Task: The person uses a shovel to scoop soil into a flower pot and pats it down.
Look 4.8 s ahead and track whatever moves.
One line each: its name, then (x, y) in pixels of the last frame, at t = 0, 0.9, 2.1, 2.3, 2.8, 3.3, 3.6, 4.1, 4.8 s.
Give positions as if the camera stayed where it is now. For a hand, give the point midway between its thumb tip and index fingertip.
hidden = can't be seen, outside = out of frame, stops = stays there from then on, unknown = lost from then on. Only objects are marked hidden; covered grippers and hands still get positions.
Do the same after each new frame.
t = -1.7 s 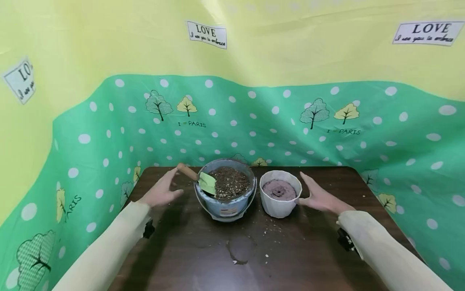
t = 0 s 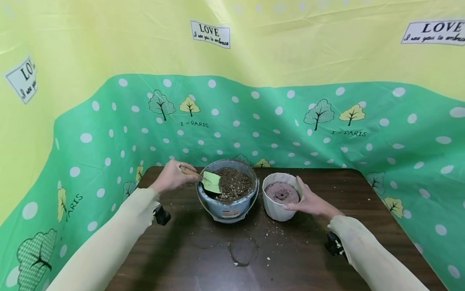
green shovel with wooden handle: (203, 179) (203, 178) (235, 171) (249, 172) (270, 182) (276, 185) (272, 180) (259, 170) (215, 159)
left hand: (204, 176) (205, 177) (236, 170) (250, 172) (272, 179) (280, 183) (277, 179) (262, 169) (217, 162)

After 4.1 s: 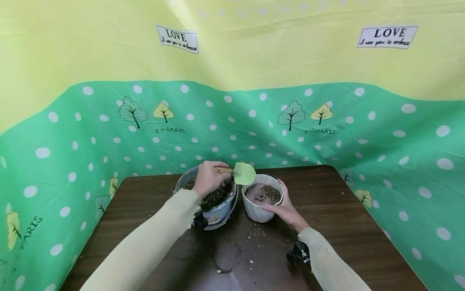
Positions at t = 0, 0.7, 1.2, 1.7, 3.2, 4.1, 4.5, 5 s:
green shovel with wooden handle: (235, 172) (190, 165) (185, 172) (190, 179) (187, 180) (221, 174) (238, 181) (242, 186)
left hand: (238, 171) (192, 167) (186, 174) (190, 181) (188, 180) (222, 174) (240, 179) (244, 185)

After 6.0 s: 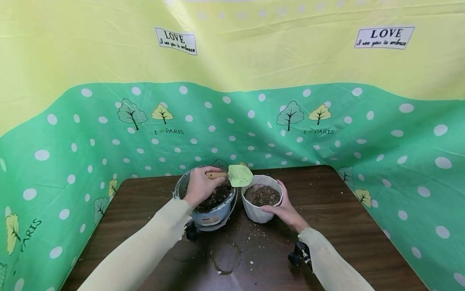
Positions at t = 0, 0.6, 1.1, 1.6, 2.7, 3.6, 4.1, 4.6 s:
green shovel with wooden handle: (229, 175) (204, 170) (182, 175) (182, 185) (181, 189) (159, 193) (140, 183) (148, 190)
white ribbed flower pot: (262, 199) (262, 199) (261, 199) (276, 199) (271, 201) (267, 202) stops
blue-grey bucket of soil: (206, 199) (206, 199) (206, 199) (206, 199) (195, 200) (174, 203) stops
left hand: (231, 175) (205, 171) (182, 174) (182, 183) (174, 183) (156, 196) (137, 183) (140, 186)

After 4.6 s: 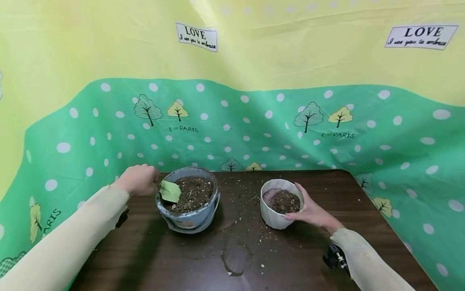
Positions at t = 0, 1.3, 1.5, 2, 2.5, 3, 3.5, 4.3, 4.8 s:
green shovel with wooden handle: (163, 188) (178, 193) (180, 193) (179, 192) (178, 186) (192, 177) (220, 174) (256, 188) (259, 191)
left hand: (155, 183) (181, 197) (185, 197) (183, 195) (179, 189) (194, 182) (224, 179) (262, 192) (263, 193)

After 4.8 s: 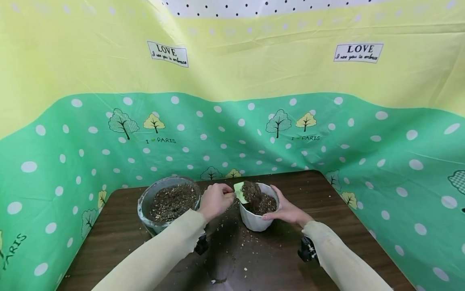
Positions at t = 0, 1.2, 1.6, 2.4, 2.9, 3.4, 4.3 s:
green shovel with wooden handle: (236, 193) (203, 174) (163, 176) (152, 187) (155, 197) (159, 204) (161, 202)
left hand: (241, 195) (203, 179) (163, 181) (150, 192) (157, 201) (160, 207) (164, 206)

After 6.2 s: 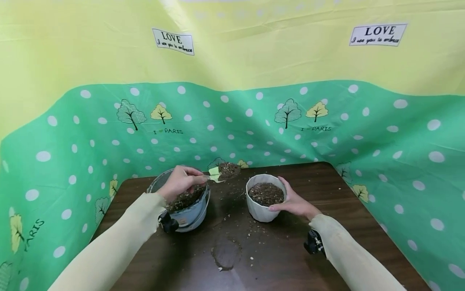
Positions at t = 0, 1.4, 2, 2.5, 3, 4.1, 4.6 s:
green shovel with wooden handle: (210, 175) (248, 186) (244, 177) (222, 170) (183, 168) (160, 181) (162, 187)
left hand: (214, 179) (252, 189) (245, 181) (223, 174) (185, 172) (157, 186) (162, 191)

